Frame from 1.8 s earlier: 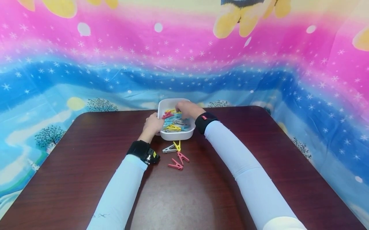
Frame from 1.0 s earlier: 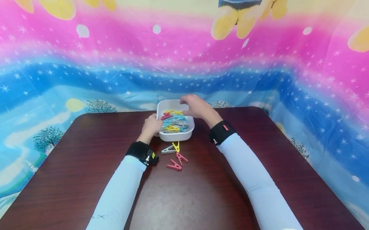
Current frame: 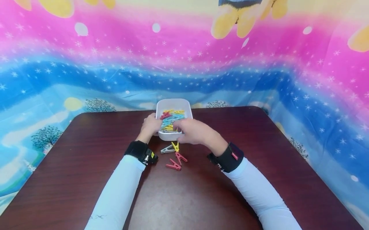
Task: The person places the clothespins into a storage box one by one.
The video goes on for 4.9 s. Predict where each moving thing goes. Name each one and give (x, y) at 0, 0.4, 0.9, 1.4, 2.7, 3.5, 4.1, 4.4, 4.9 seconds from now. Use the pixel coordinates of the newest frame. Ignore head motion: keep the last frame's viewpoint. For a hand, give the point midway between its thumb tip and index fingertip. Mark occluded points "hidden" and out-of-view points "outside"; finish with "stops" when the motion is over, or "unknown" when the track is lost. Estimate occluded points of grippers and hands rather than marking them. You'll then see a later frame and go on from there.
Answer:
red clothespin: (180, 158) (180, 158) (179, 158) (178, 158) (178, 157) (177, 149) (181, 110) (181, 103) (177, 109)
right hand: (177, 138) (177, 155) (179, 160) (180, 162) (181, 162) (178, 155) (182, 114) (182, 107) (179, 111)

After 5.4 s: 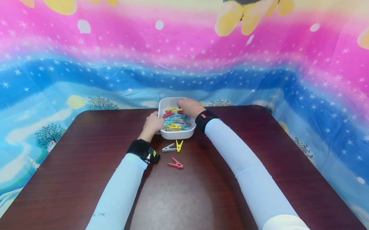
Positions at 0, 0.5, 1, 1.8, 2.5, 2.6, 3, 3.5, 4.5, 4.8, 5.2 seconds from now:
red clothespin: (176, 164) (176, 164) (176, 164) (176, 164) (173, 166) (173, 166) (172, 167) (172, 167) (172, 157) (178, 133) (182, 111)
right hand: (183, 111) (184, 102) (184, 112) (172, 157) (175, 167) (175, 167) (174, 168) (173, 171) (171, 160) (173, 137) (180, 115)

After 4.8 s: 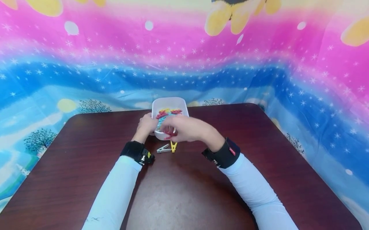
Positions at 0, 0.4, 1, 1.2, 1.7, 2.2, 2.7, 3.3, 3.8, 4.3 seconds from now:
red clothespin: (171, 134) (175, 111) (173, 114) (174, 115) (175, 119) (176, 122) stops
right hand: (166, 138) (173, 115) (175, 117) (176, 118) (177, 120) (178, 121) (176, 119) (166, 140) (169, 149) (173, 151)

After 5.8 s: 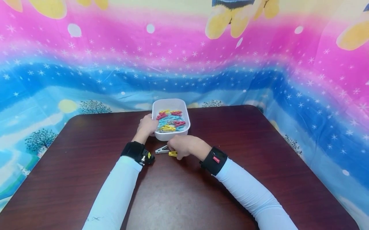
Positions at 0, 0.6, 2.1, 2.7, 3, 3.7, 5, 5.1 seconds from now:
yellow clothespin: (173, 153) (173, 153) (167, 136) (173, 102) (172, 104) (173, 109) stops
right hand: (176, 157) (176, 158) (171, 137) (175, 104) (174, 106) (176, 107) (171, 103) (169, 105)

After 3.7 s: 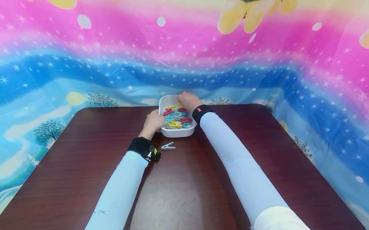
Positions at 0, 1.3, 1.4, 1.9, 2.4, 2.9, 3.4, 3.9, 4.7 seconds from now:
white clothespin: (168, 146) (168, 146) (168, 146) (168, 146) (168, 146) (167, 150) (167, 151) (168, 152) (177, 130)
right hand: (183, 104) (178, 100) (177, 101) (170, 128) (166, 150) (167, 153) (168, 155) (169, 155) (176, 134)

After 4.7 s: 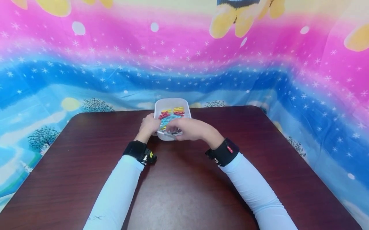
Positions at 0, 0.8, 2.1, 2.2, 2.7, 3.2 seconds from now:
white clothespin: (172, 133) (177, 111) (173, 117) stops
left hand: (159, 119) (160, 119) (160, 119) (160, 119) (153, 101) (136, 98)
right hand: (171, 137) (178, 114) (180, 106) (181, 108) (192, 97) (215, 91)

